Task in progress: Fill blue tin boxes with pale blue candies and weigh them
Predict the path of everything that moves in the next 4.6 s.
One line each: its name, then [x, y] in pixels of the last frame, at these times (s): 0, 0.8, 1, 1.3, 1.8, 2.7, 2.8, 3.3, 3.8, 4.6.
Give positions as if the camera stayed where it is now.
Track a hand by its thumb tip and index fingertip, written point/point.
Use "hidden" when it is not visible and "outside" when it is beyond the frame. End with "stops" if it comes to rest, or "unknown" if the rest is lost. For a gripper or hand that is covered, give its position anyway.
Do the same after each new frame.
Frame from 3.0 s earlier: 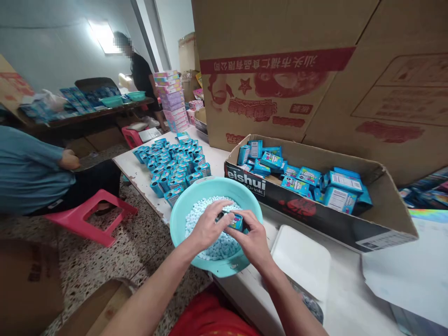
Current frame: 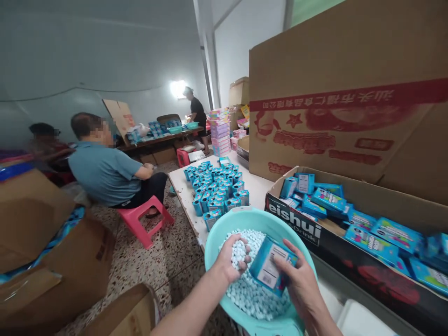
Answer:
blue tin box: [272, 265] [268, 261] [269, 265] [268, 264] [269, 268] [284, 262] [284, 262] [292, 265] [266, 265] [273, 264]
handful of pale blue candies: [239, 253] [239, 233] [251, 242] [253, 243] [254, 250] hidden hidden hidden hidden hidden
handful of pale blue candies: hidden hidden hidden hidden hidden hidden hidden [258, 281] [248, 244] [260, 250]
left hand: [242, 236]/[244, 242] [242, 215]/[242, 223] [254, 218]/[250, 225] [258, 222]/[253, 228] [261, 227]/[257, 232] [260, 293]/[249, 267] [269, 314]/[256, 280] [265, 296]/[265, 287] [250, 223]/[247, 229] [264, 224]/[260, 234]
right hand: [274, 254]/[281, 240] [260, 261]/[266, 253] [259, 263]/[264, 253] [258, 265]/[262, 256] [256, 266]/[261, 257] [274, 255]/[282, 251] [274, 255]/[282, 252] [279, 257]/[287, 252] [257, 267]/[260, 257] [259, 265]/[262, 254]

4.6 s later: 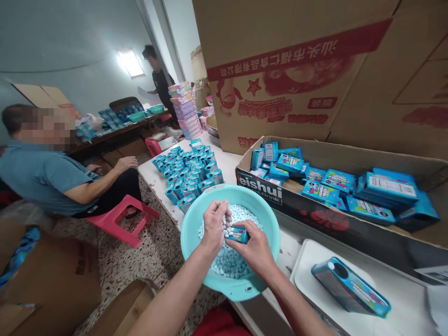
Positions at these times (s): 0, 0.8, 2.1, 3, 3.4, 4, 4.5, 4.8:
blue tin box: [349, 287] [349, 287] [349, 287] [346, 278] [253, 228] [243, 233] [276, 248] [294, 248]
blue tin box: [237, 234] [236, 243] outside outside stops
handful of pale blue candies: [227, 225] [212, 223] [241, 231] [238, 234] [234, 212] hidden hidden hidden
left hand: [228, 200]/[227, 209] [215, 197]/[215, 208] [253, 238]/[249, 234] [244, 220]/[243, 221] [235, 193]/[235, 201] [236, 214]/[239, 217] [228, 214]/[226, 217] [285, 245]/[289, 229]
right hand: [229, 238]/[231, 227] [229, 242]/[236, 228] outside [341, 275]/[351, 268] [249, 234]/[255, 221] [236, 236]/[236, 225] [271, 253]/[278, 238] [290, 254]/[292, 238]

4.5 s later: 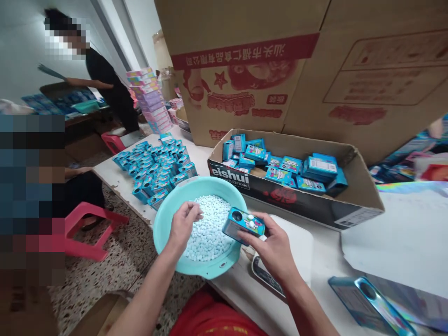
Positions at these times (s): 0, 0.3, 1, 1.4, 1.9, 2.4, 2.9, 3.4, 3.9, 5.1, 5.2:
blue tin box: [244, 226] [257, 223] [256, 224] [299, 242] [304, 246] [304, 246] [255, 232] [227, 216] [231, 217] [300, 243] [300, 243]
handful of pale blue candies: hidden hidden hidden hidden hidden [192, 214] [206, 211] [211, 207] [214, 207] hidden hidden
left hand: [200, 204]/[200, 207] [249, 221]/[252, 207] [248, 211]/[251, 212] [228, 230]/[229, 224] [217, 249]/[215, 248] [193, 202]/[198, 207] [208, 185]/[208, 201] [211, 178]/[213, 193] [213, 179]/[213, 192] [241, 249]/[238, 240] [240, 251]/[238, 239]
right hand: [238, 230]/[244, 217] [253, 228]/[255, 215] [250, 228]/[253, 214] [295, 245]/[303, 235] [327, 255]/[338, 243] [322, 254]/[331, 240] [253, 235]/[260, 226] [219, 220]/[227, 211] [222, 220]/[228, 211] [317, 273]/[339, 265] [318, 272]/[337, 265]

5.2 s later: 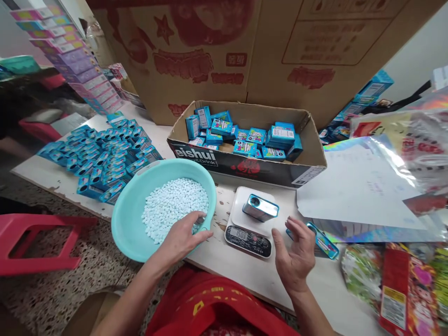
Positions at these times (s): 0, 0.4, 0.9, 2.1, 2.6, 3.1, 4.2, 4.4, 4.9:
blue tin box: [260, 208] [260, 208] [260, 208] [260, 208] [260, 208] [260, 208] [236, 207] [221, 202] [223, 202]
left hand: [209, 229]/[207, 218] [208, 234]/[209, 221] [195, 233]/[200, 224] [252, 201]/[256, 206] [256, 192]/[264, 194] [249, 192]/[252, 196] [195, 186]/[212, 186] [185, 191]/[197, 189] [186, 191]/[196, 187]
right hand: [275, 230]/[289, 221] [274, 226]/[285, 219] [265, 219]/[283, 205] [282, 233]/[306, 222] [287, 237]/[301, 226] [297, 241]/[311, 232] [232, 215]/[238, 202] [221, 211]/[226, 200] [219, 212]/[226, 199]

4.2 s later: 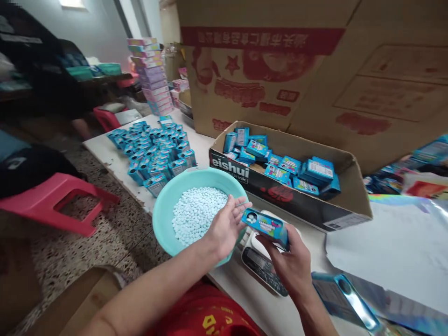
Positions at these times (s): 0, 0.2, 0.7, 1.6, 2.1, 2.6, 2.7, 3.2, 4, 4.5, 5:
blue tin box: [265, 228] [250, 218] [252, 219] [192, 188] [146, 202] [157, 187] [158, 188] [157, 187] [158, 175] [158, 166] [158, 168]
cluster of blue tin boxes: [153, 153] [153, 153] [153, 153] [153, 153] [153, 153] [153, 153] [153, 153] [146, 153] [149, 148] [148, 143] [149, 144]
left hand: [233, 197]/[247, 201] [220, 198]/[232, 199] [222, 199]/[232, 198] [195, 195]/[182, 175] [149, 204]/[141, 199] [161, 193]/[142, 181] [161, 193]/[141, 181] [167, 189]/[138, 183] [166, 180]/[140, 173] [164, 173]/[140, 168] [142, 175]/[111, 168]
right hand: [261, 235]/[267, 224] [250, 227]/[256, 218] [249, 227]/[256, 217] [293, 268]/[296, 265] unknown

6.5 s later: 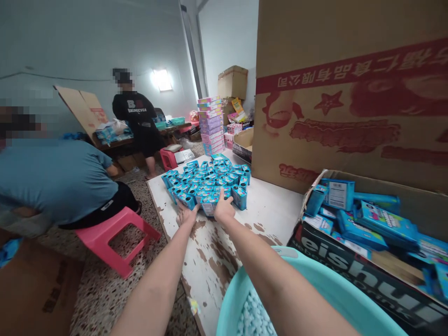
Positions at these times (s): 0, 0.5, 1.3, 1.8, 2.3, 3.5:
blue tin box: [210, 204] [216, 211] hidden hidden hidden hidden
cluster of blue tin boxes: [207, 182] [205, 181] [300, 246] stops
left hand: [199, 202]/[176, 201] [202, 204]/[180, 199] outside/[352, 327] outside outside outside
right hand: [213, 212]/[224, 188] [239, 253]/[238, 222] unknown

